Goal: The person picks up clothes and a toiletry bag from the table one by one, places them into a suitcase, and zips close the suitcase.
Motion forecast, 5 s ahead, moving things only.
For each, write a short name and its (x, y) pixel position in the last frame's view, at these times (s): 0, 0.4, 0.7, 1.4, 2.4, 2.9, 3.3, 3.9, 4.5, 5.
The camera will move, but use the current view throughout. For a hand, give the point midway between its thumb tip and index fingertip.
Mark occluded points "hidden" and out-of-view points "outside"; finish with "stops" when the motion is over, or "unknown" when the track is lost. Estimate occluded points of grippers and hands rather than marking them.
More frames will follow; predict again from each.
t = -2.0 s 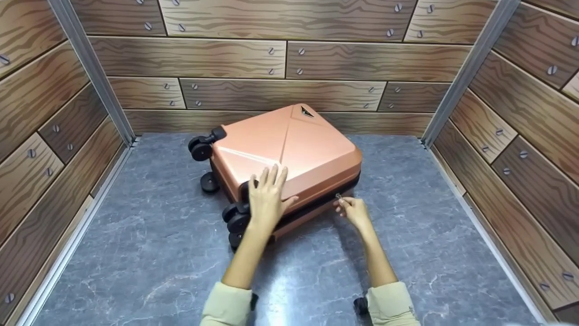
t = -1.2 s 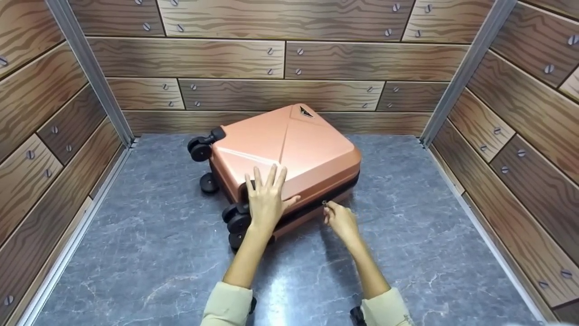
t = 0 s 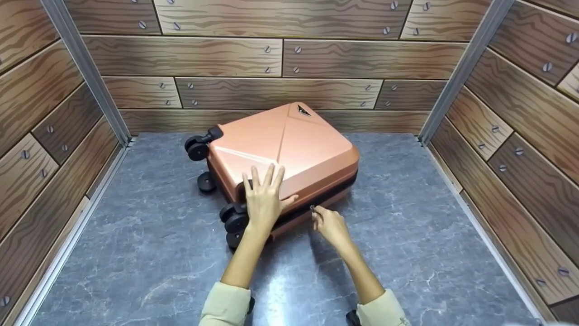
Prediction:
left hand: (299, 186) (299, 186) (299, 187) (299, 187) (299, 187) (299, 186) (299, 187) (296, 190) (286, 191) (275, 199)
right hand: (320, 219) (319, 219) (315, 221) (308, 227) (288, 236) (311, 220) (340, 159) (346, 164) (348, 175) (342, 164)

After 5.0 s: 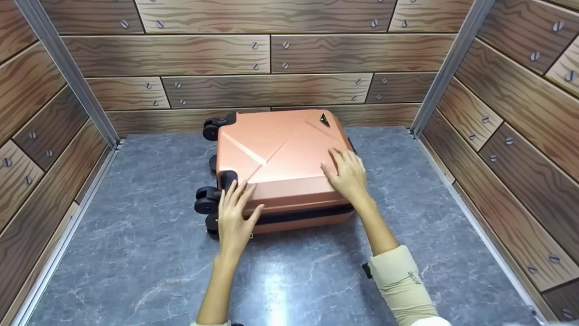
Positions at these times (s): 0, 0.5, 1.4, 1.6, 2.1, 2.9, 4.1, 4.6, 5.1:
left hand: (267, 199) (253, 227) (257, 231) (258, 231) (255, 231) (245, 231) (225, 223) (226, 223) (217, 221)

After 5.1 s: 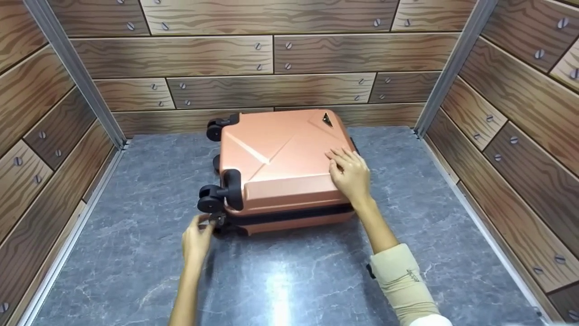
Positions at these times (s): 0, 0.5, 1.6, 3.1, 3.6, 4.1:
left hand: (220, 220) (237, 182) (294, 183) (266, 170) (280, 174) (284, 176)
right hand: (337, 160) (337, 161) (339, 155) (307, 173) (318, 162) (317, 165)

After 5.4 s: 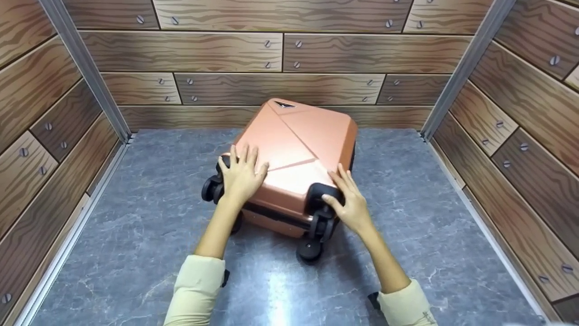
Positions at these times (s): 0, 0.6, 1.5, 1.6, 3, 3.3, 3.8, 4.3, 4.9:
left hand: (272, 159) (291, 171) (301, 177) (302, 177) (316, 179) (316, 178) (317, 178) (317, 178) (293, 177)
right hand: (333, 188) (351, 179) (375, 175) (378, 186) (365, 220) (366, 221) (358, 225) (338, 226) (337, 226)

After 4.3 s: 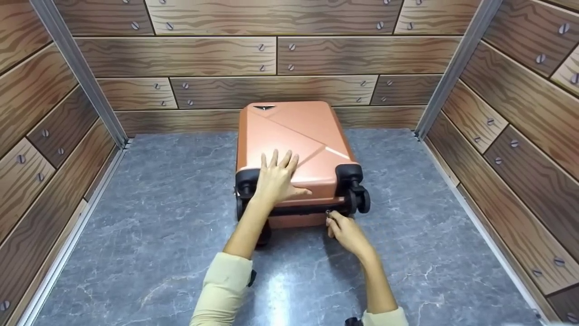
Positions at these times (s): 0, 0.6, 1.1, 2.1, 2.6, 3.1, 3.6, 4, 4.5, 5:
left hand: (312, 178) (289, 178) unknown
right hand: (334, 225) (333, 226) (330, 226) (322, 228) (316, 228) (314, 229) (307, 231) (292, 231) (291, 232) (297, 228)

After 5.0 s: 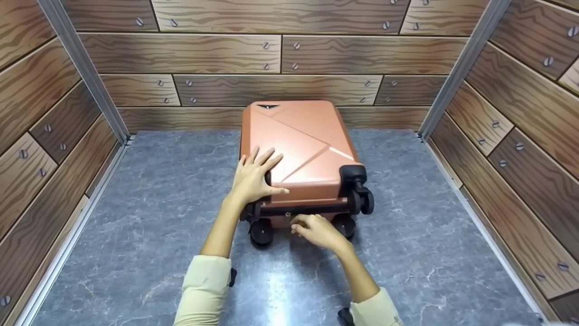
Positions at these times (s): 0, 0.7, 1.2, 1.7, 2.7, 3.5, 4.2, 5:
right hand: (299, 228) (320, 163) (319, 164) (319, 164) (319, 164) (323, 163) stops

